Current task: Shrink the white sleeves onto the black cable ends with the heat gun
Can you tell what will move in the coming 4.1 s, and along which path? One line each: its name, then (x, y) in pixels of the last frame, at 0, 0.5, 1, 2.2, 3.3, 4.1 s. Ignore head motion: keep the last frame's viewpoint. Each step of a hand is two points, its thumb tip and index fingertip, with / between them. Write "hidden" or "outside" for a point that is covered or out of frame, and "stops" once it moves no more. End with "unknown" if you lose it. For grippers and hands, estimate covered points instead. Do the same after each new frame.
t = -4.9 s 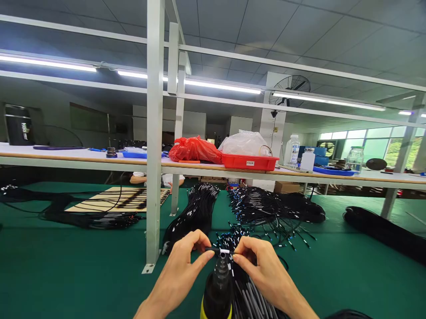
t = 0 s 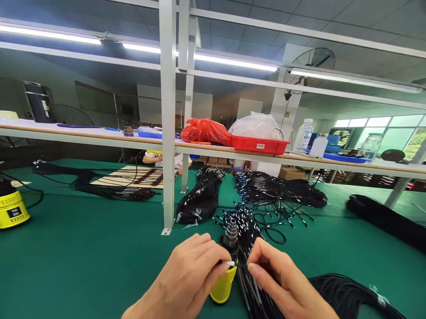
black cable with white sleeve: (236, 264) (240, 236) (238, 223) (236, 217) stops
left hand: (224, 263)/(231, 271) (226, 237)/(213, 252) (227, 216)/(218, 233) (227, 214)/(223, 220) stops
right hand: (248, 261)/(253, 277) (247, 232)/(258, 244) (245, 221)/(255, 231) (242, 217)/(247, 222) (243, 218)/(242, 227) (243, 220)/(243, 226)

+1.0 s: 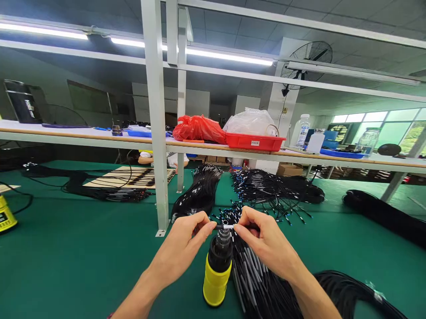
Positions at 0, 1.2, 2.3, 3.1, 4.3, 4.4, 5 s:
black cable with white sleeve: (228, 227) (227, 220) (227, 219) (226, 218) (226, 219) (226, 221) (227, 223)
left hand: (216, 220)/(207, 239) (218, 217)/(214, 224) (215, 215)/(213, 221) (216, 216)/(214, 221) (215, 211)/(211, 224) (215, 209)/(208, 230) (214, 210)/(203, 231)
right hand: (236, 224)/(246, 235) (234, 219)/(239, 225) (235, 221)/(234, 230) (235, 222)/(235, 229) (234, 222)/(240, 235) (235, 221)/(238, 238) (235, 220)/(240, 240)

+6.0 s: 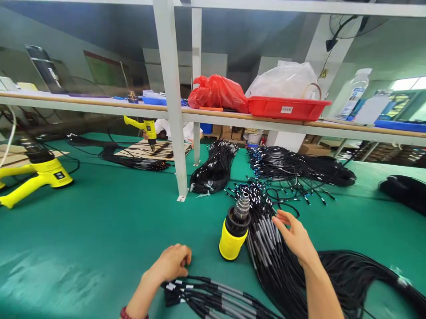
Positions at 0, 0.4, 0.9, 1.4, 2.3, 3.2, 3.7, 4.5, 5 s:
black cable with white sleeve: hidden (202, 274) (248, 218) (250, 194) (247, 190) stops
left hand: (182, 273)/(188, 266) (181, 261)/(175, 267) (243, 212)/(234, 224) (238, 189)/(225, 204) (235, 183)/(228, 194) (234, 180)/(228, 198) (235, 185)/(232, 191) (236, 186)/(235, 191) (236, 184)/(231, 194)
right hand: (274, 217)/(275, 211) (284, 217)/(282, 213) (258, 225)/(246, 221) (258, 193)/(262, 204) (254, 190)/(257, 199) (256, 191)/(255, 201) (256, 191)/(252, 197) (256, 193)/(254, 198) (256, 191)/(255, 202)

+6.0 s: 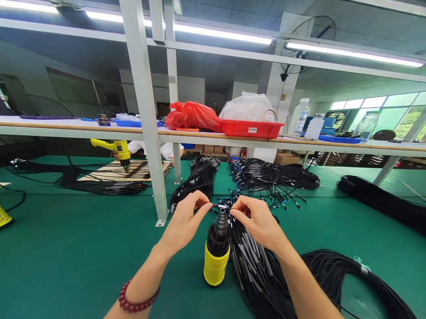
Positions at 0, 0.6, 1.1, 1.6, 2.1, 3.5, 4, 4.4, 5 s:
black cable with white sleeve: (222, 206) (236, 197) hidden hidden hidden hidden hidden hidden hidden
black cable with white sleeve: hidden hidden hidden (199, 299) (226, 221) (223, 207) stops
left hand: (211, 202)/(209, 208) (200, 201)/(203, 205) outside (169, 286)/(159, 300) (222, 222)/(218, 229) (213, 202)/(208, 214) (214, 206)/(211, 211) (212, 199)/(207, 219) (211, 206)/(211, 209)
right hand: (233, 209)/(234, 217) (240, 201)/(237, 209) (256, 229)/(254, 224) (260, 222)/(257, 220) (235, 220)/(241, 234) (230, 206)/(239, 213) (231, 207)/(236, 216) (232, 205)/(237, 218) (232, 210)/(235, 217)

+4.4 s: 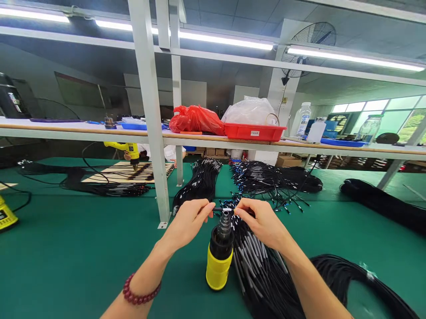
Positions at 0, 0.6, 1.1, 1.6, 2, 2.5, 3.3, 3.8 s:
left hand: (216, 202)/(211, 221) (215, 208)/(214, 211) (215, 205)/(211, 217) (218, 203)/(212, 214) (215, 206)/(213, 209) (216, 204)/(210, 215) (217, 206)/(219, 207) (215, 200)/(210, 220)

